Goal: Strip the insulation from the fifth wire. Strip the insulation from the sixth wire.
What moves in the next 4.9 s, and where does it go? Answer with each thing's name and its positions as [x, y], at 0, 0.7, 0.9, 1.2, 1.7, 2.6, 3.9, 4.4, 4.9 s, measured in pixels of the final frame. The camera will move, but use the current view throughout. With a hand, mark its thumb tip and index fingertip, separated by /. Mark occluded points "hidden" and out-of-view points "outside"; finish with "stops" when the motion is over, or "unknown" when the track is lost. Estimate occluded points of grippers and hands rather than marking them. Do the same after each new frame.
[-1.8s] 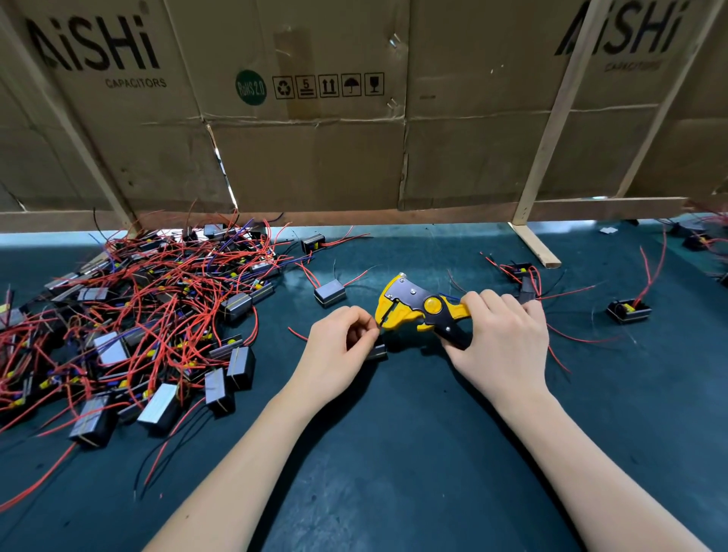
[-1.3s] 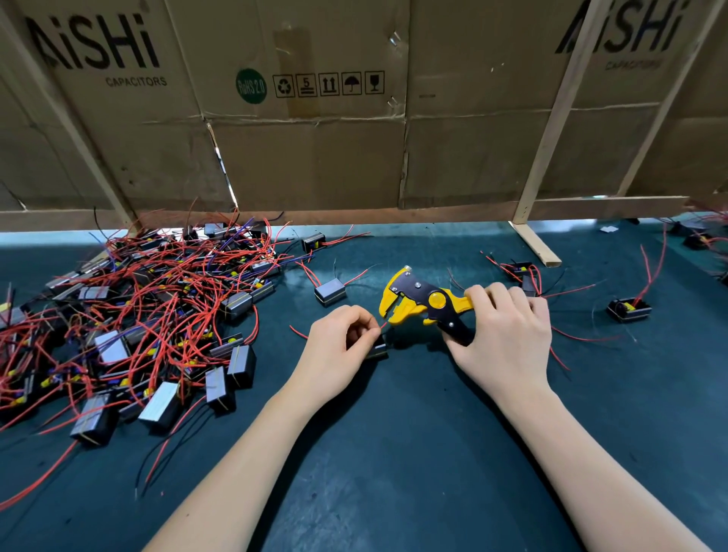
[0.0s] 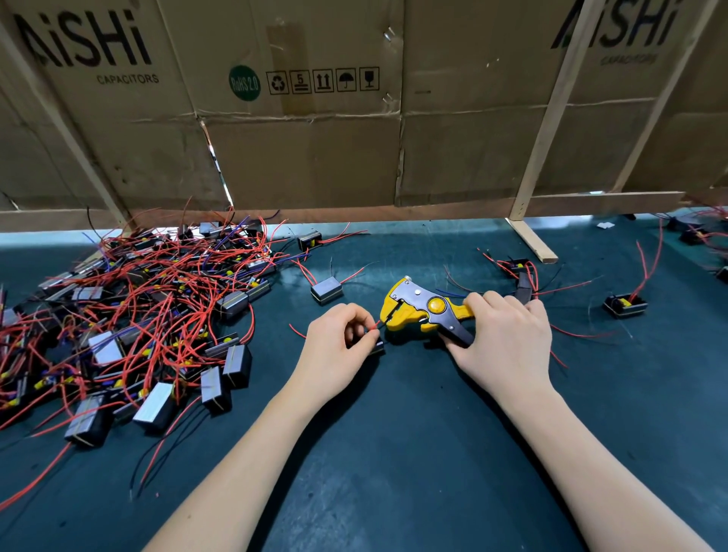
yellow and black wire stripper: [430, 311] [467, 282] [464, 282] [418, 302] [429, 297] [485, 267] [521, 266] [484, 270] [481, 270]
black capacitor with red wires: [374, 346] [397, 307] [397, 304] [421, 295] [457, 282] [508, 280] hidden [525, 288] [525, 288]
black capacitor with red wires: [237, 364] [237, 364] [237, 364] hidden hidden [377, 339] [428, 404] [386, 358] [387, 351]
left hand: [372, 334]/[373, 334] [395, 344]/[395, 290] [304, 310]/[302, 301] [278, 337]/[275, 322] [260, 348]/[262, 320] [378, 315]/[354, 333] [434, 386]/[425, 368] [367, 350]/[381, 345] [373, 359]/[387, 339]
right hand: [448, 334]/[479, 325] [470, 308]/[506, 293] [465, 308]/[501, 293] [405, 338]/[419, 318] [428, 321]/[463, 317] [453, 291]/[452, 294] [481, 284]/[483, 320] [454, 295]/[467, 314] [458, 292]/[462, 311]

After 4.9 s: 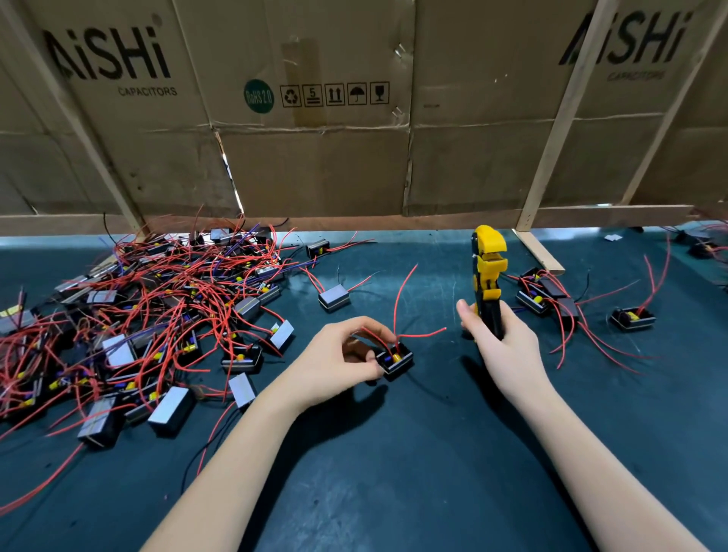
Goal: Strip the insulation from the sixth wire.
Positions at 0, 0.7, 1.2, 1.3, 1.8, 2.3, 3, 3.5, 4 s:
yellow and black wire stripper: [488, 281] [498, 278] [500, 278] [494, 278] [446, 309] [442, 312] [435, 315] [444, 314] [431, 319]
black capacitor with red wires: [394, 360] [404, 360] [355, 391] [351, 388] [347, 385] [351, 388] stops
left hand: [379, 368]/[394, 348] [387, 331]/[400, 327] [377, 334]/[383, 338] [379, 337]/[378, 341] [369, 332]/[374, 340] [380, 329]/[383, 341] [373, 329]/[377, 344] [378, 346]/[384, 354] [380, 338]/[382, 353]
right hand: [464, 302]/[468, 321] [471, 298]/[470, 320] [467, 300]/[475, 327] [464, 304]/[480, 331] [444, 334]/[485, 324] [446, 337]/[491, 326] [443, 340]/[487, 325] [452, 337]/[497, 325] [441, 337]/[485, 325]

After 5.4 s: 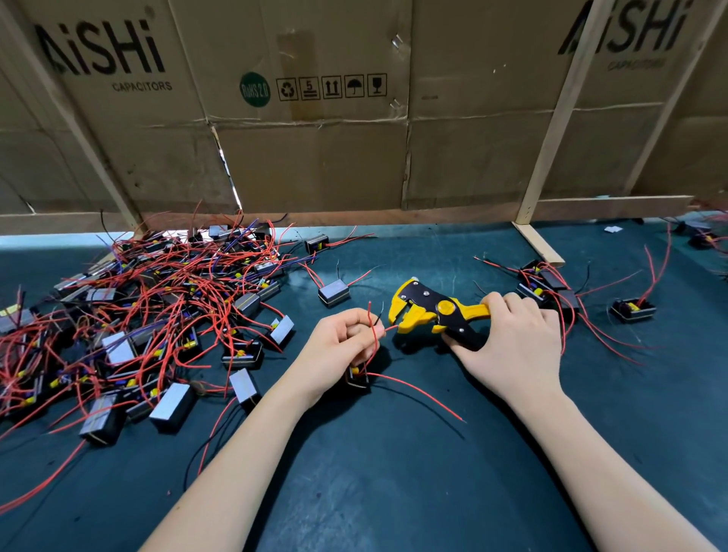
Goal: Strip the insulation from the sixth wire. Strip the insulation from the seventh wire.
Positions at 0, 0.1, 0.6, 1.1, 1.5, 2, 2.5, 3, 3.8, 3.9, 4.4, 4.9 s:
yellow and black wire stripper: [438, 312] [436, 314] [436, 310] [435, 313] [436, 310] [460, 292] [493, 269] [389, 356] [460, 287] [452, 291] [453, 297] [443, 310]
black capacitor with red wires: [358, 377] [358, 376] [357, 375] [358, 376] [357, 377] [344, 384] [424, 343] hidden hidden hidden hidden hidden
black capacitor with red wires: [281, 330] [281, 330] [281, 330] [281, 330] [281, 330] [281, 330] hidden hidden [372, 342] [372, 351] [371, 364] [382, 380]
left hand: [380, 329]/[380, 337] [377, 326]/[378, 334] [377, 328]/[376, 337] [378, 327]/[376, 336] [379, 329]/[376, 339] [370, 341]/[347, 343] [313, 309]/[308, 293] [334, 337]/[345, 319] [365, 326]/[359, 337] [365, 321]/[371, 328] [383, 329]/[386, 335] [386, 331]/[392, 343]
right hand: [446, 332]/[489, 316] [444, 334]/[486, 318] [441, 335]/[482, 324] [442, 337]/[482, 330] [445, 331]/[488, 340] [461, 318]/[505, 314] [483, 294]/[518, 288] [401, 378]/[423, 348] [456, 308]/[496, 299] [451, 312]/[492, 303] [455, 321]/[500, 315] [447, 333]/[491, 319]

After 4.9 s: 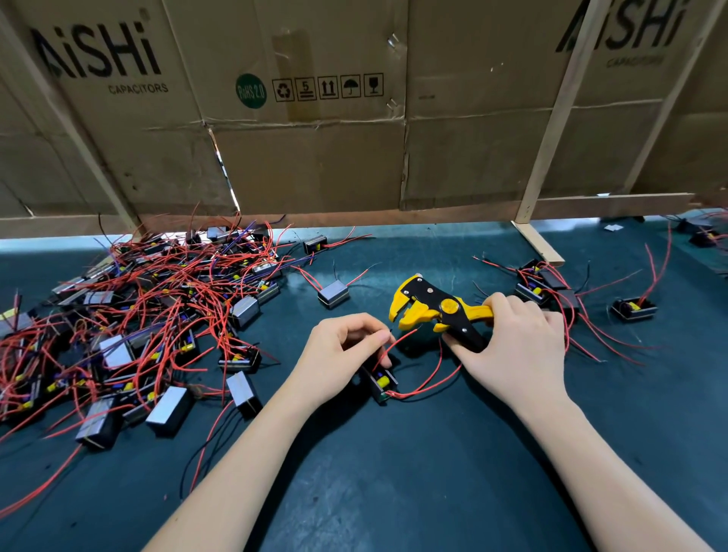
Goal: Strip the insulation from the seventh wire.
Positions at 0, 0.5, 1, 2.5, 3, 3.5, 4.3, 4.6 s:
yellow and black wire stripper: [441, 311] [435, 313] [437, 312] [443, 309] [435, 312] [436, 312] [479, 282] [481, 277]
black capacitor with red wires: [380, 382] [375, 382] [369, 384] [362, 364] [368, 371] [369, 376] [409, 362] [457, 323]
left hand: [383, 333]/[390, 345] [384, 335]/[389, 350] [391, 342]/[389, 351] [369, 320]/[372, 334] [376, 325]/[375, 339] [378, 328]/[376, 344] [400, 353]/[400, 324] [329, 312]/[333, 288]
right hand: [446, 334]/[490, 320] [444, 337]/[483, 324] [443, 334]/[483, 325] [450, 327]/[493, 317] [443, 333]/[488, 329] [444, 339]/[486, 341] [476, 304]/[519, 297] [478, 298]/[518, 287]

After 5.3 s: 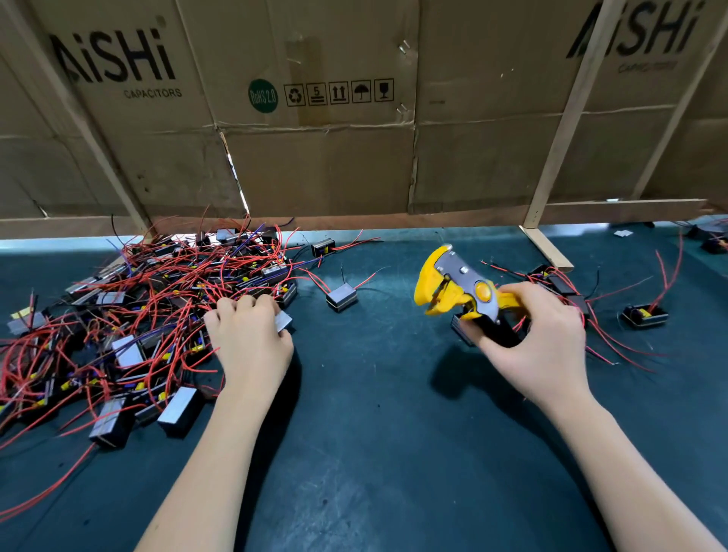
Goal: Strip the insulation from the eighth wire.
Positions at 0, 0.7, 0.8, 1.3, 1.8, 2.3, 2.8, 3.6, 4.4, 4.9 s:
yellow and black wire stripper: [470, 295] [481, 292] [479, 290] [476, 293] [477, 293] [476, 294] [458, 307] [438, 325] [437, 329] [467, 310]
black capacitor with red wires: [280, 322] [360, 345] [359, 343] [345, 334] [365, 340] [369, 341] [384, 370] [371, 374] [366, 376] [363, 368]
black capacitor with red wires: [286, 295] [328, 297] [328, 298] [329, 309] [338, 316] stops
left hand: [281, 327]/[276, 314] [368, 339]/[372, 337] [363, 337]/[368, 333] [348, 322]/[333, 298] [264, 292]/[251, 302] [357, 345]/[376, 333] [400, 340]/[401, 361] [387, 356]/[385, 373] [384, 356]/[378, 374] [390, 343]/[382, 357]
right hand: [459, 325]/[487, 306] [474, 314]/[512, 309] [470, 314]/[507, 305] [468, 315]/[506, 305] [470, 316]/[508, 306] [470, 315]/[508, 306] [464, 327]/[505, 311] [448, 349]/[479, 324] [450, 356]/[490, 351] [470, 334]/[506, 317]

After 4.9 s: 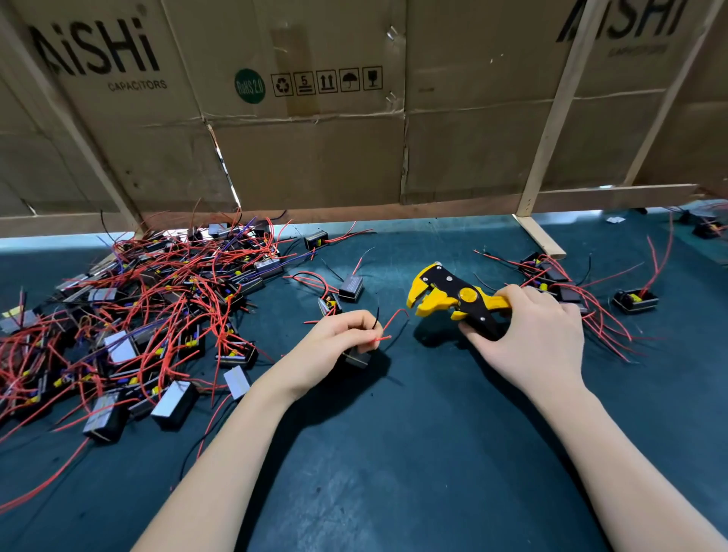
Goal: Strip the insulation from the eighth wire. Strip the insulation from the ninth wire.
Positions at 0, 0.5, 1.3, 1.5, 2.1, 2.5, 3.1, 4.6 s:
yellow and black wire stripper: [460, 298] [442, 303] [439, 309] [440, 305] [488, 273] [474, 272] [431, 329] [491, 272]
black capacitor with red wires: [356, 357] [363, 357] [363, 362] [362, 361] [453, 326] [455, 341] hidden hidden
black capacitor with red wires: [330, 306] [330, 306] [330, 306] [330, 306] [330, 306] [330, 306] [323, 312] [373, 329]
left hand: [382, 332]/[374, 346] [379, 321]/[376, 337] [378, 323]/[375, 340] [384, 323]/[375, 338] [442, 364]/[431, 303] [325, 306]/[326, 280] [330, 317]/[336, 307] [361, 332]/[372, 322]
right hand: [463, 322]/[498, 304] [453, 326]/[488, 313] [449, 333]/[483, 331] [451, 328]/[486, 328] [482, 298]/[519, 288] [458, 305]/[486, 289] [458, 355]/[469, 325] [446, 314]/[455, 304]

